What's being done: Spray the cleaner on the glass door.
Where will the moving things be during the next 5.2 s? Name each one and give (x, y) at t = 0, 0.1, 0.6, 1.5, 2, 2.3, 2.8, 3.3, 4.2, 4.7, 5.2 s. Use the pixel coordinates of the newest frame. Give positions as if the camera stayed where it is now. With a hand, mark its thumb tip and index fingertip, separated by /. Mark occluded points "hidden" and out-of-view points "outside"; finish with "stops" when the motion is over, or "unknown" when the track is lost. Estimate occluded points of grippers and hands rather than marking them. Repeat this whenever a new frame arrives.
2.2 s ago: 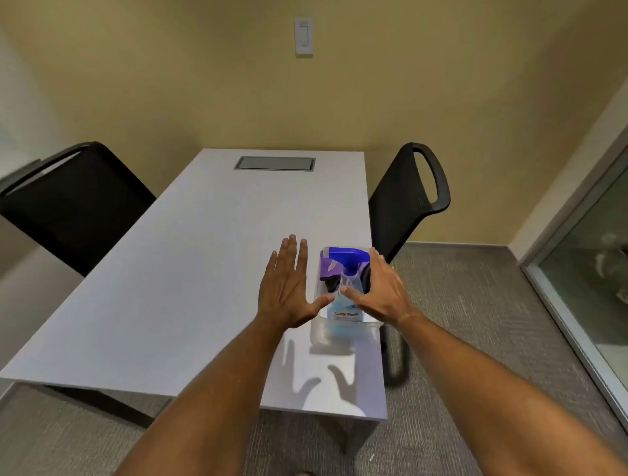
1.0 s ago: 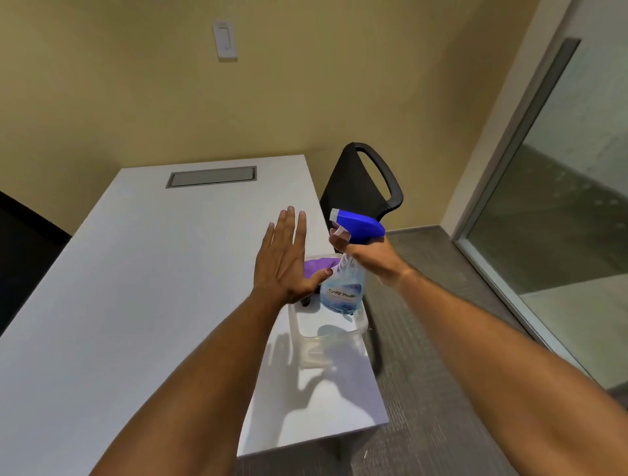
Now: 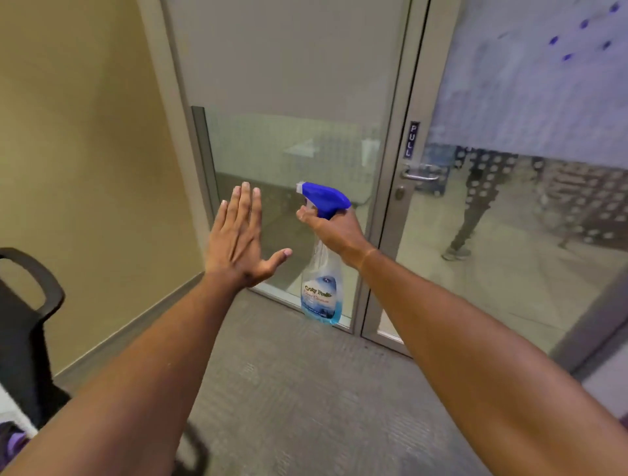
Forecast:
clear spray bottle with blue trigger head: (324, 265) (352, 260) (461, 217) (518, 143) (547, 85) (550, 60) (558, 44) (616, 35) (526, 93) (500, 106) (422, 111)
left hand: (292, 245)/(252, 189) (329, 235)/(292, 178) (443, 187)/(424, 130) (485, 106)/(477, 58) (520, 63)/(514, 12) (531, 31)/outside (527, 16)/outside (528, 19)/outside (507, 47)/(499, 2) (487, 73)/(475, 26) (409, 84)/(390, 33)
right hand: (300, 214)/(308, 217) (337, 206)/(343, 210) (458, 164)/(462, 169) (528, 76)/(531, 81) (560, 25)/(567, 15) outside outside outside (531, 39)/(554, 25) (499, 48)/(516, 42) (415, 56)/(421, 55)

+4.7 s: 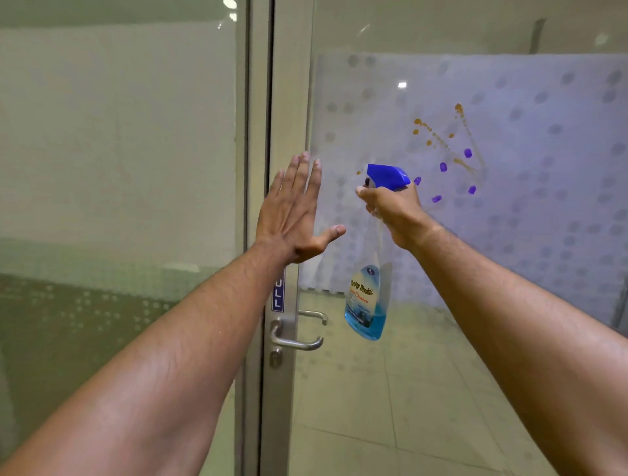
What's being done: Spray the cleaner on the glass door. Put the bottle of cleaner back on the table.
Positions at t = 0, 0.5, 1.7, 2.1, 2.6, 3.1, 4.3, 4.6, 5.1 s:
clear spray bottle with blue trigger head: (373, 262) (232, 295) hidden hidden hidden hidden hidden hidden hidden
left hand: (340, 224)/(311, 160) (183, 256)/(125, 163) unknown
right hand: (352, 190)/(374, 182) (197, 204)/(215, 200) unknown

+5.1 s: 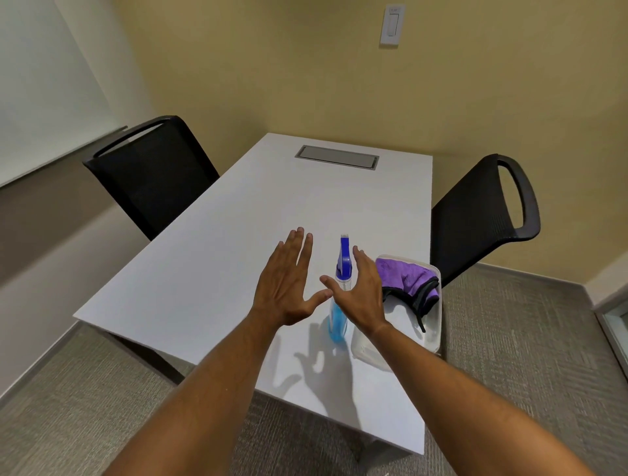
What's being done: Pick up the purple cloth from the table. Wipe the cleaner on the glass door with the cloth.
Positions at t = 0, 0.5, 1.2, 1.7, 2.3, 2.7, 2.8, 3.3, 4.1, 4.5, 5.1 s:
purple cloth with black trim: (407, 284) (407, 284) (407, 284) (415, 277) (407, 280) (419, 268) (427, 263) (554, 305) outside hidden hidden
left hand: (332, 285)/(310, 236) (395, 325)/(361, 260) (453, 314)/(431, 258) (405, 276)/(392, 257) (384, 274)/(385, 267) (397, 258)/(400, 249) (405, 252)/(408, 242) (546, 264)/(559, 255) unknown
right hand: (324, 276)/(355, 248) (385, 315)/(412, 272) (447, 300)/(470, 264) (425, 276)/(432, 273) (422, 278)/(422, 273) (432, 266)/(434, 262) (439, 262)/(441, 257) (571, 313)/(577, 318) unknown

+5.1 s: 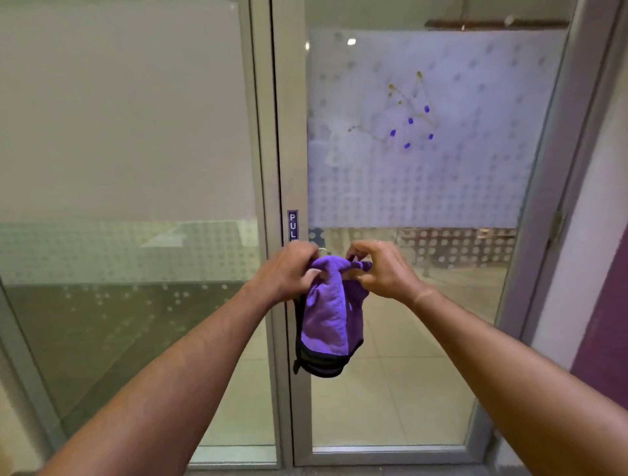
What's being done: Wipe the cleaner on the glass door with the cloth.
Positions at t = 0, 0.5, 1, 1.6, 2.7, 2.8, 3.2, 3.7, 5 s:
purple cloth with black trim: (330, 314) (384, 222) (392, 162) (391, 111) (392, 108) (393, 108) (396, 112) (415, 101) (414, 105)
left hand: (317, 268)/(313, 264) (359, 188)/(359, 183) (373, 127)/(374, 121) (373, 75)/(376, 68) (347, 78)/(342, 53) (346, 80)/(342, 54) (347, 81)/(342, 54) (350, 84)/(343, 57) (350, 88)/(343, 60)
right hand: (346, 273)/(350, 263) (398, 187)/(401, 182) (411, 125)/(412, 120) (414, 69)/(412, 63) (359, 99)/(387, 73) (365, 96)/(386, 74) (374, 109)/(380, 85) (396, 94)/(419, 65) (393, 97)/(400, 73)

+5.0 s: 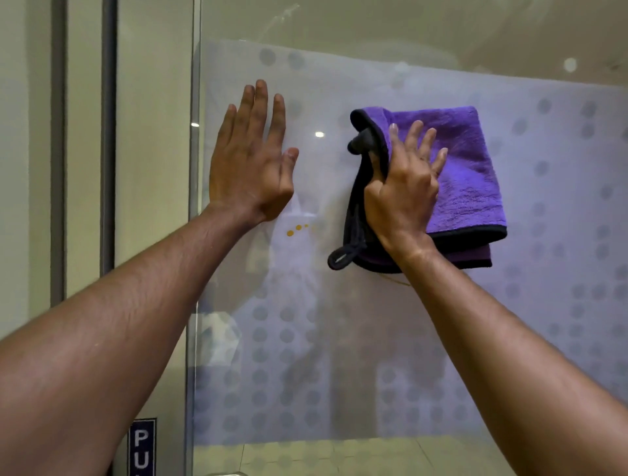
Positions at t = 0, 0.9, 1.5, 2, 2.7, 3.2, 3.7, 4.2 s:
purple cloth with black trim: (425, 189) (367, 232) (387, 228) (401, 232) (452, 210) (440, 228) (460, 242) (474, 239)
left hand: (289, 147)/(273, 91) (279, 154)/(273, 106) (280, 157)/(271, 105) (288, 161)/(274, 103) (323, 169)/(302, 109) (323, 169)/(302, 108) (323, 175)/(304, 117) (326, 174)/(306, 116)
right hand: (382, 173)/(393, 129) (327, 240)/(303, 204) (358, 231)/(332, 192) (382, 235)/(341, 207) (424, 212)/(435, 177) (415, 237)/(406, 198) (424, 242)/(429, 203) (426, 219)/(454, 180)

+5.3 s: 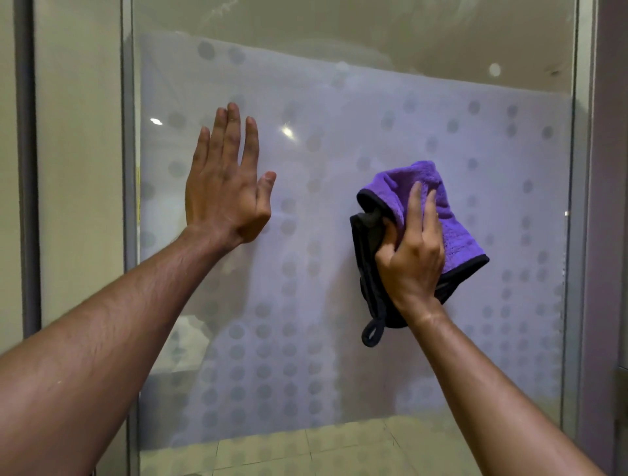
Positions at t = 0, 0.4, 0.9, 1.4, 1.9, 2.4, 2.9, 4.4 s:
purple cloth with black trim: (417, 242) (422, 245) (433, 249) (442, 260) (398, 277) (377, 252) (375, 214) (442, 250)
left hand: (267, 169)/(244, 112) (267, 169)/(243, 110) (267, 169)/(243, 111) (266, 170)/(244, 113) (267, 169)/(243, 115) (265, 184)/(240, 128) (244, 199)/(213, 141) (246, 198)/(214, 140)
right hand: (394, 225)/(416, 187) (403, 220)/(435, 192) (414, 221)/(440, 196) (422, 250)/(436, 215) (391, 272)/(383, 243) (360, 249)/(355, 215) (350, 219)/(349, 186) (424, 243)/(443, 204)

